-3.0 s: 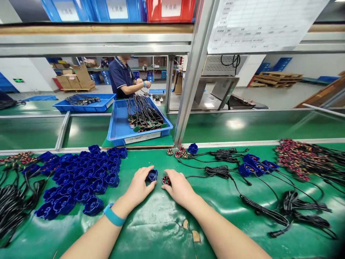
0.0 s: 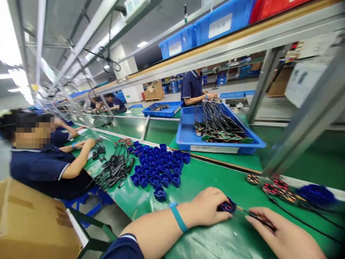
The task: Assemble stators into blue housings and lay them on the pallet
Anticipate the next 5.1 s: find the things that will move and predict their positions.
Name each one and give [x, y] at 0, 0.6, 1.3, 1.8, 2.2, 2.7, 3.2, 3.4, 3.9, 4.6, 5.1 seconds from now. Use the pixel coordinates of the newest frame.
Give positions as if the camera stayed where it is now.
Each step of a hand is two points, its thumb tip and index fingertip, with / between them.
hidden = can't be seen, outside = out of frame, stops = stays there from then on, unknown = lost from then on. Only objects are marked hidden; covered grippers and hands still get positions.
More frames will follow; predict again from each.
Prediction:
blue plastic housing: [226, 206] [232, 213] [233, 213] [234, 214] [232, 212] [234, 213] [234, 215] [232, 213] [237, 213] [240, 214] [235, 212]
copper-wound stator with black cable: [227, 207] [233, 215] [235, 215] [237, 217] [233, 213] [233, 215] [233, 215] [232, 213] [237, 214] [240, 215] [235, 213]
left hand: [233, 220]/[229, 206] [231, 221]/[243, 217] [239, 228]/[237, 213] [242, 229]/[238, 211] [241, 225]/[234, 212] [239, 225]/[234, 212] [241, 228]/[234, 212] [239, 228]/[234, 211] [246, 228]/[241, 210] [246, 228]/[237, 212] [242, 225]/[238, 209]
right hand: [244, 213]/[245, 212] [250, 211]/[260, 228] [238, 209]/[246, 231] [240, 210]/[246, 229] [237, 209]/[245, 228] [237, 209]/[243, 226] [231, 209]/[242, 228] [233, 211]/[242, 228] [244, 214]/[241, 215] [240, 221]/[240, 207] [234, 226]/[235, 207]

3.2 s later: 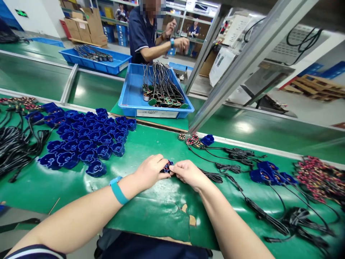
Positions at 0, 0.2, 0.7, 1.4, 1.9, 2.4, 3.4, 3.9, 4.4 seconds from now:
blue plastic housing: [168, 168] [167, 166] [170, 166] [172, 166] [169, 166] [168, 165] [163, 158] [163, 158] [160, 153]
copper-wound stator with black cable: [168, 168] [167, 167] [170, 166] [172, 167] [169, 166] [168, 167] [162, 160] [162, 159] [161, 154]
left hand: [171, 175]/[168, 166] [170, 176]/[168, 165] [174, 175]/[173, 163] [174, 174]/[170, 165] [172, 173]/[171, 163] [170, 173]/[172, 163] [166, 165]/[166, 157] [166, 163]/[166, 155] [162, 161]/[157, 150]
right hand: [167, 165]/[172, 175] [168, 166]/[172, 175] [174, 164]/[172, 166] [171, 171]/[173, 161] [167, 176]/[169, 162] [180, 178]/[180, 168] [192, 176]/[190, 168] [197, 176]/[195, 167] [193, 177]/[196, 168]

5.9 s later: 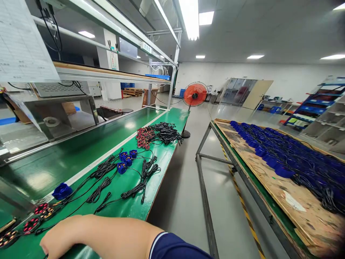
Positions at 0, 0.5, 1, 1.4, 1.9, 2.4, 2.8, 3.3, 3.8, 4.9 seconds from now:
blue plastic housing: hidden hidden hidden outside outside [9, 228] [114, 177] stops
copper-wound stator with black cable: hidden hidden outside outside outside [6, 227] [113, 177] stops

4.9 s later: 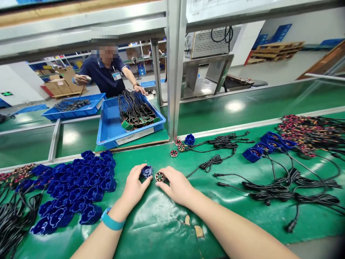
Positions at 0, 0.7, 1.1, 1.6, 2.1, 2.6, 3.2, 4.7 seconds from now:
blue plastic housing: [146, 172] [154, 182] [155, 179] [156, 181] [158, 181] [158, 180] [159, 182] [149, 185]
left hand: [151, 175]/[148, 165] [156, 185]/[158, 172] [157, 187]/[159, 173] [158, 188]/[155, 171] [158, 187]/[155, 174] [158, 187]/[157, 176] [160, 190]/[160, 177] [158, 194]/[157, 179]
right hand: [159, 183]/[159, 175] [158, 185]/[158, 178] [160, 186]/[157, 179] [161, 184]/[156, 176] [170, 190]/[172, 184] [169, 186]/[173, 189] [170, 193]/[171, 187] unknown

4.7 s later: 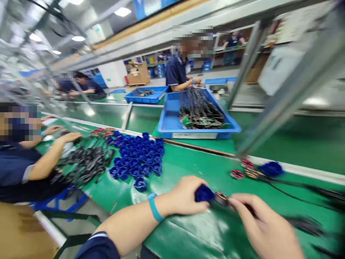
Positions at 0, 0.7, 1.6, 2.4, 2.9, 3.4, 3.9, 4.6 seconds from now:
blue plastic housing: [204, 194] [197, 170] stops
copper-wound stator with black cable: hidden [209, 184] [209, 193] [210, 194] [211, 194] [210, 195] [266, 182] [211, 192]
left hand: [206, 206]/[209, 190] [205, 192]/[204, 182] [208, 194]/[209, 186] [208, 195]/[209, 187] [209, 195]/[211, 188] [210, 195]/[210, 188] outside [215, 194]/[212, 189]

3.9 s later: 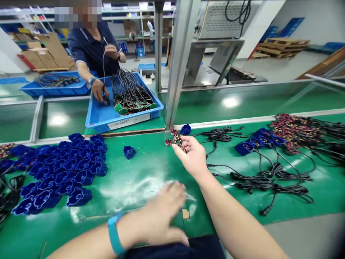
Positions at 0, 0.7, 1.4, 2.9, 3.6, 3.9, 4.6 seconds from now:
blue plastic housing: [129, 152] [129, 152] [129, 152] [138, 165] [144, 169] [145, 170] [149, 169]
copper-wound stator with black cable: [178, 142] [150, 167] [147, 170] [154, 162] [151, 167] stops
left hand: [181, 235]/[184, 193] [150, 168]/[151, 164] [129, 155]/[119, 141] [144, 170]/[143, 153] [152, 175]/[151, 161] [151, 174]/[152, 162] [151, 176]/[150, 160]
right hand: [173, 145]/[178, 140] [151, 173]/[147, 161] [149, 175]/[147, 167] [153, 167]/[153, 158] [152, 173]/[148, 164] stops

